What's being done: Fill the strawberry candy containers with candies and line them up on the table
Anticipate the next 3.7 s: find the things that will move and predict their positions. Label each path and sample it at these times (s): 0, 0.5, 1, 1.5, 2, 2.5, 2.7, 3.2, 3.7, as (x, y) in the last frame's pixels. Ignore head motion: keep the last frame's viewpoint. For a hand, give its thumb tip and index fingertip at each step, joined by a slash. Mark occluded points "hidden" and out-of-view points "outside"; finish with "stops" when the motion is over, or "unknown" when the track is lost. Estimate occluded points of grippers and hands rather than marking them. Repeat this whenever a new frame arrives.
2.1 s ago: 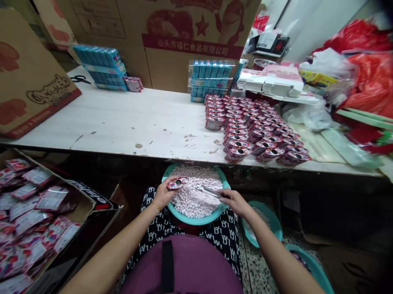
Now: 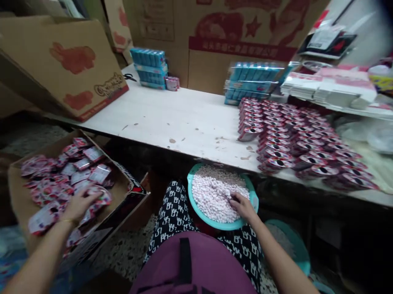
narrow metal scoop: (228, 195) (234, 190) (234, 188) (231, 185) (238, 185) (229, 197) (232, 195) (232, 188) (237, 189)
strawberry candy container: hidden (197, 186) (210, 185) (212, 184) (213, 181) (212, 183) (208, 177) (209, 183) (211, 181)
right hand: (230, 201)/(228, 195) (245, 202)/(240, 194) (247, 197)/(241, 191) (245, 191)/(241, 192) (256, 194)/(250, 193) (228, 201)/(225, 194) (234, 200)/(231, 193) (245, 194)/(238, 188) (251, 198)/(243, 191)

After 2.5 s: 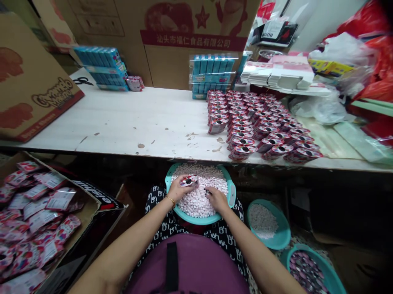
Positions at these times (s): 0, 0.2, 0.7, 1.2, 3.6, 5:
narrow metal scoop: (208, 191) (210, 189) (204, 183) (208, 184) (210, 190) (213, 195)
strawberry candy container: (189, 181) (183, 176) (186, 182) (187, 180) (218, 133) (218, 133)
left hand: (195, 188)/(190, 177) (189, 183)/(185, 173) (188, 186)/(192, 176) (186, 185)/(190, 176) unknown
right hand: (207, 195)/(204, 189) (211, 194)/(208, 187) (216, 187)/(210, 183) (221, 190)/(215, 184) (212, 195)/(209, 189) (222, 197)/(218, 194)

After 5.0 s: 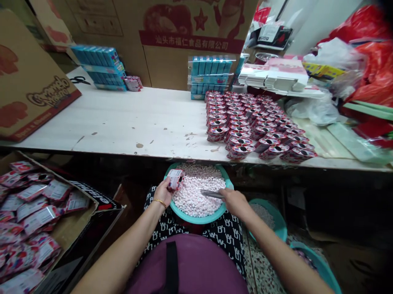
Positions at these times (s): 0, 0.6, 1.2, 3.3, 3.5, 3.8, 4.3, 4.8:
narrow metal scoop: (212, 194) (203, 183) (199, 176) (208, 195) (203, 193) (202, 190) (211, 186) (202, 181)
strawberry candy container: (175, 179) (177, 178) (183, 179) (218, 139) stops
strawberry candy container: hidden hidden hidden hidden (68, 216) (168, 191) (184, 181) (189, 182)
right hand: (221, 196)/(217, 193) (212, 190)/(208, 184) (210, 180)/(207, 180) (207, 198)/(204, 193) (202, 196)/(199, 191) (209, 194)/(207, 191) (219, 193)/(216, 191) (209, 185)/(209, 186)

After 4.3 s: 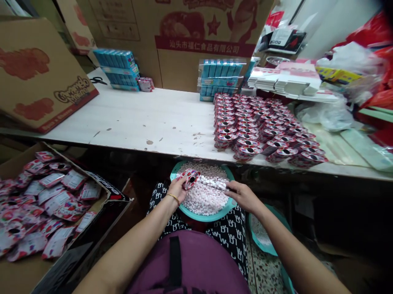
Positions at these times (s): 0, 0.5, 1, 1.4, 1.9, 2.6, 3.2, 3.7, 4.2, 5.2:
narrow metal scoop: (216, 185) (207, 178) (208, 191) (211, 185) (206, 178) (192, 175) (214, 142) (222, 198) (210, 192) (210, 178)
strawberry candy container: (190, 179) (194, 180) (181, 175) (183, 178) (190, 181) (193, 184) (221, 149) (224, 147) stops
strawberry candy container: hidden hidden hidden hidden hidden (84, 218) (84, 218) hidden hidden (192, 178)
left hand: (188, 177)/(186, 174) (192, 179)/(191, 177) (179, 175)/(179, 172) (178, 177)/(181, 175) (185, 180)/(187, 177) (191, 183)/(191, 180) (165, 162)/(164, 157) unknown
right hand: (224, 191)/(221, 190) (215, 183)/(215, 184) (215, 196)/(212, 190) (214, 190)/(211, 184) (214, 182)/(212, 184) (205, 183)/(199, 169) (226, 150)/(223, 140) (234, 204)/(228, 197) (210, 195)/(208, 190) (220, 183)/(216, 179)

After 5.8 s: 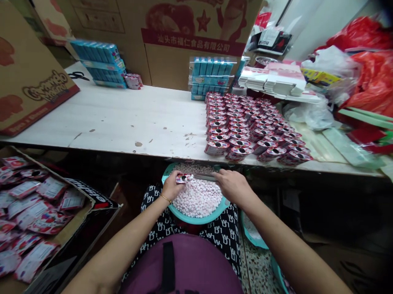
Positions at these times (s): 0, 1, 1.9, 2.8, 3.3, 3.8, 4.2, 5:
narrow metal scoop: (205, 176) (201, 180) (203, 178) (214, 193) (199, 193) (201, 192) (204, 186) (213, 193)
strawberry candy container: (184, 178) (178, 181) (179, 179) (182, 130) stops
strawberry candy container: (72, 200) (72, 200) (72, 200) (72, 200) (62, 204) (128, 193) (180, 184) (178, 180)
left hand: (185, 184)/(183, 176) (182, 184)/(180, 176) (185, 185)/(180, 176) (163, 139)/(152, 125) (74, 203)/(69, 203) unknown
right hand: (220, 183)/(216, 182) (212, 186)/(208, 180) (215, 182)/(210, 177) (224, 203)/(219, 195) (196, 195)/(194, 192) (204, 194)/(202, 188) (213, 192)/(209, 186) (220, 195)/(218, 191)

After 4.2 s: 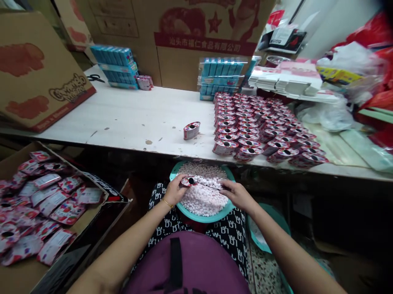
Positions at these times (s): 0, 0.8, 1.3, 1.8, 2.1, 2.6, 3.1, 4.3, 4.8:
narrow metal scoop: (212, 185) (220, 192) (214, 189) (208, 183) (208, 184) (211, 184) (213, 190) (223, 192) (210, 195)
strawberry candy container: (189, 181) (187, 178) (182, 172) (188, 181) (186, 179) (188, 178) (187, 176) (194, 132) (194, 132)
left hand: (188, 186)/(189, 177) (190, 183)/(186, 175) (185, 178)/(180, 170) (189, 185)/(192, 177) (186, 184)/(188, 175) (189, 184)/(188, 175) (189, 181)/(184, 172) (144, 141)/(133, 131) (99, 191)/(92, 189)
right hand: (221, 191)/(217, 184) (228, 194)/(226, 191) (214, 193)/(212, 187) (219, 188)/(214, 182) (220, 190)/(214, 183) (220, 191)/(215, 184) (226, 195)/(220, 189) (232, 201)/(225, 193) (209, 196)/(207, 193)

